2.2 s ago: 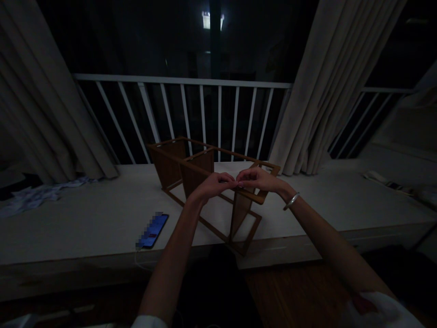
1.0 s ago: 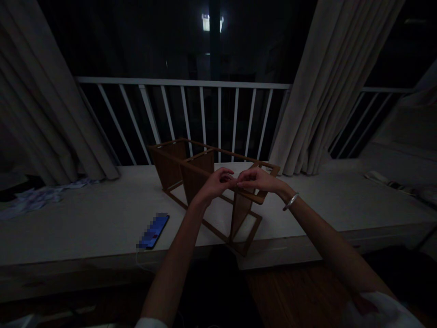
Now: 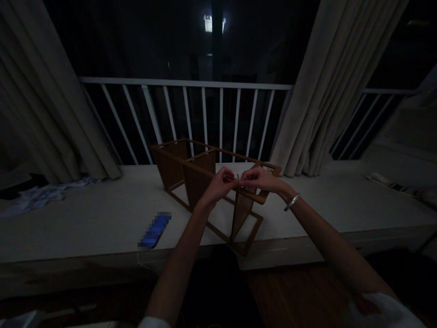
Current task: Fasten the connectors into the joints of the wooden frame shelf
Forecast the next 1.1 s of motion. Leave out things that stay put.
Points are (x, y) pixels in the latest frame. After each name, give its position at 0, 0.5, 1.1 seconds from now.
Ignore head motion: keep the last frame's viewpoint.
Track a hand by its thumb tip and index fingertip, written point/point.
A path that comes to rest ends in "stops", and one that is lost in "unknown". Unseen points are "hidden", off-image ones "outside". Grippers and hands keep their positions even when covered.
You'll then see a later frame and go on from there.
right hand: (242, 185)/(242, 187) (243, 178)/(246, 183) (261, 162)/(261, 173)

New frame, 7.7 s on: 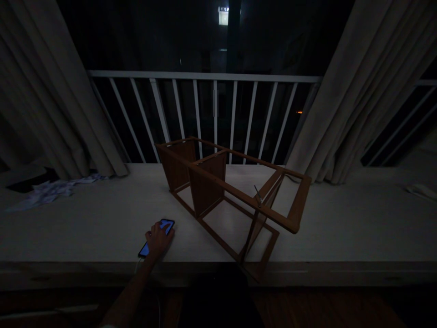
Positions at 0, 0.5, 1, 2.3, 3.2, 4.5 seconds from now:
small metal hex key: (257, 192) (257, 192) (257, 192) (252, 183) (252, 190) (254, 192)
left hand: (172, 230)/(169, 224) (171, 226)/(170, 225) (213, 236)/(214, 238) (265, 209)/(273, 208) (271, 208)/(267, 208) (273, 214)/(269, 215)

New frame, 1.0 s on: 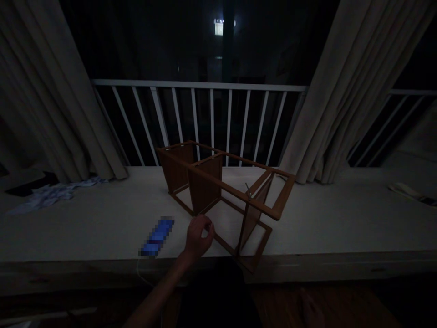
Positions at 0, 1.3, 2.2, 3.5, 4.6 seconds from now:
left hand: (210, 226)/(210, 228) (251, 199)/(258, 198) (256, 198)/(253, 199) (257, 202)/(255, 203) (255, 203)/(254, 203)

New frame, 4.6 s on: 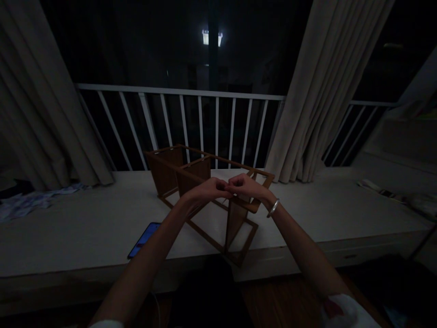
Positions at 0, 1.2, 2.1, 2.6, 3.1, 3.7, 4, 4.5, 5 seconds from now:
left hand: (233, 196)/(233, 197) (228, 194)/(231, 196) (229, 191)/(227, 195) (229, 193)/(230, 194) (228, 192)/(227, 194) (227, 189)/(225, 193) (227, 190)/(226, 193) (227, 194)/(229, 192) (229, 190)/(231, 189)
right hand: (228, 189)/(234, 195) (228, 190)/(235, 193) (227, 190)/(233, 195) (228, 186)/(231, 196) (228, 191)/(232, 196) (227, 190)/(232, 193) (228, 189)/(233, 194) (230, 180)/(233, 185) (231, 182)/(231, 183)

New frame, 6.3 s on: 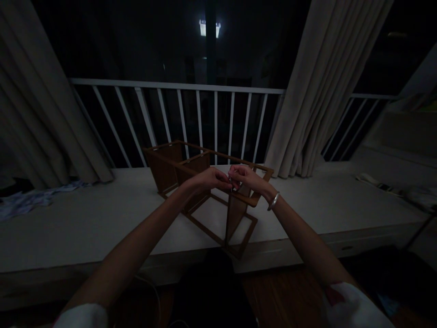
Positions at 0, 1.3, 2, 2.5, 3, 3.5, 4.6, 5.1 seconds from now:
small metal hex key: (230, 178) (230, 181) (232, 182) (231, 181) (231, 182) (233, 181) (240, 169) (241, 168)
left hand: (232, 188)/(234, 188) (233, 190)/(234, 190) (233, 191)/(234, 193) (232, 191)/(233, 192) (232, 192)/(234, 193) (231, 191)/(234, 190) (238, 178)/(239, 175) (239, 177)/(239, 176)
right hand: (231, 173)/(232, 179) (232, 180)/(233, 183) (233, 182)/(242, 181) (232, 181)/(243, 181) (229, 178)/(244, 186) (230, 176)/(236, 188) (240, 170)/(244, 175) (240, 170)/(246, 174)

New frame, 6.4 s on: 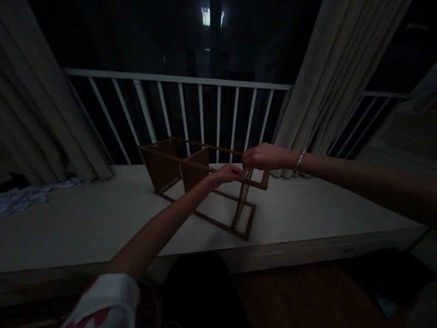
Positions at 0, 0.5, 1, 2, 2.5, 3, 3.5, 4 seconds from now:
right hand: (249, 169)/(248, 170) (249, 166)/(249, 169) (249, 170)/(251, 166) (248, 170)/(252, 163) (243, 170)/(251, 174) (242, 175)/(246, 178) (246, 173)/(245, 178) (248, 172)/(244, 177)

